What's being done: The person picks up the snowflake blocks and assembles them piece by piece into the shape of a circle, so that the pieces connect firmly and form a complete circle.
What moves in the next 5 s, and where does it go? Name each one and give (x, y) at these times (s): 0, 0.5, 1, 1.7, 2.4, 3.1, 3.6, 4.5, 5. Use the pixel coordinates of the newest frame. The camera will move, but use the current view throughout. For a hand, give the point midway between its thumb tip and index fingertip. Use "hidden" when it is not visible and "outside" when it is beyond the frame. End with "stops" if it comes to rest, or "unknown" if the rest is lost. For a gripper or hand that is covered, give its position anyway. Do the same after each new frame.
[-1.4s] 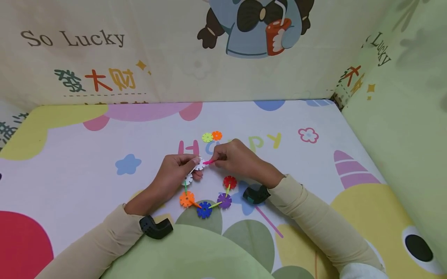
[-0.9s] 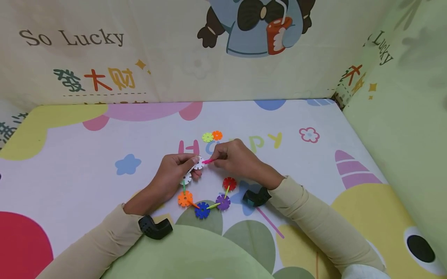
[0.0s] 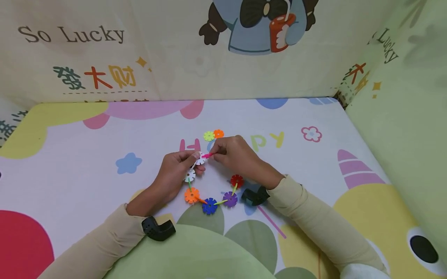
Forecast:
multicolored snowflake block chain: (210, 205) (215, 205) (216, 207) (220, 201) stops
orange snowflake block: (219, 134) (219, 134) (219, 134) (219, 134) (218, 135) (218, 135) (220, 137) (221, 143) (218, 146)
right hand: (211, 158) (212, 152) (220, 140) (223, 132) (216, 133) (216, 135) (219, 135) (222, 140) (219, 144)

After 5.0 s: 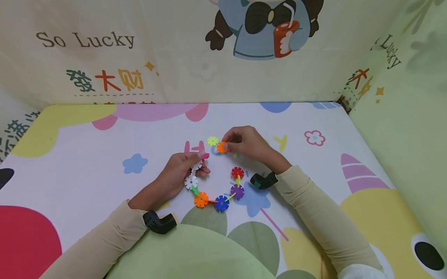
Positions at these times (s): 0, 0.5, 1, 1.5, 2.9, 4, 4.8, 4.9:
orange snowflake block: (222, 147) (218, 151) (217, 153) (215, 155) (214, 157) (209, 152) (202, 156) (200, 155)
left hand: (205, 158) (205, 161) (206, 161) (208, 161) (208, 159) (202, 152) (198, 154) (198, 153)
right hand: (224, 146) (219, 149) (217, 150) (215, 150) (214, 154) (218, 144) (216, 136) (214, 137)

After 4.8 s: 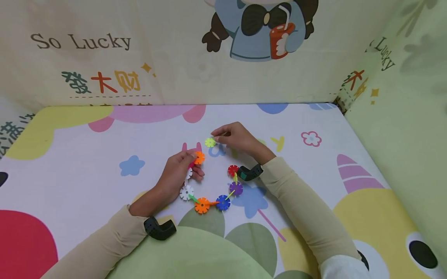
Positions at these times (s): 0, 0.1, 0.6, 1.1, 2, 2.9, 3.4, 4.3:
multicolored snowflake block chain: (223, 202) (223, 201) (225, 200) (225, 201) (227, 204) (235, 197) stops
lime green snowflake block: (210, 143) (210, 143) (210, 143) (212, 143) (218, 144) (216, 150) (214, 157) (212, 158)
right hand: (213, 137) (211, 138) (206, 142) (208, 144) (219, 143) (218, 151) (216, 157) (213, 160)

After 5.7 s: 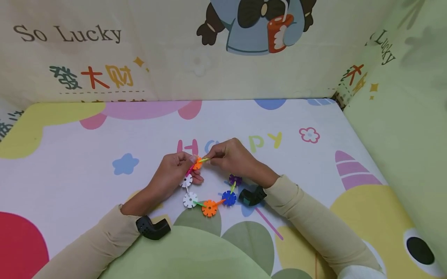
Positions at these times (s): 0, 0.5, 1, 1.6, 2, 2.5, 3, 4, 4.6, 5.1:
right hand: (206, 162) (208, 163) (221, 155) (223, 162) (222, 155) (218, 154) (218, 154) (215, 156) (212, 157) (211, 156)

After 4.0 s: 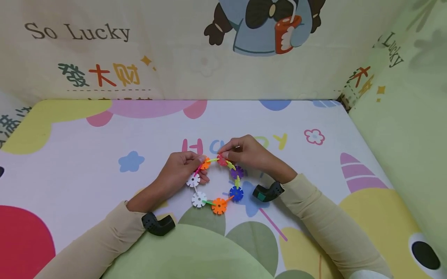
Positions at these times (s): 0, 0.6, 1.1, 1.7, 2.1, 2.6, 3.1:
multicolored snowflake block chain: (236, 194) (235, 194) (234, 194) (236, 180) (237, 171) (234, 163) (235, 156)
orange snowflake block: (205, 164) (204, 164) (204, 164) (204, 155) (209, 139) (207, 132) (208, 127)
lime green snowflake block: (214, 160) (213, 161) (213, 160) (212, 151) (218, 138) (215, 130) (217, 125)
left hand: (205, 162) (203, 162) (204, 161) (201, 151) (201, 151) (196, 146) (196, 139)
right hand: (221, 155) (218, 157) (217, 155) (230, 159) (234, 150) (236, 141) (239, 136)

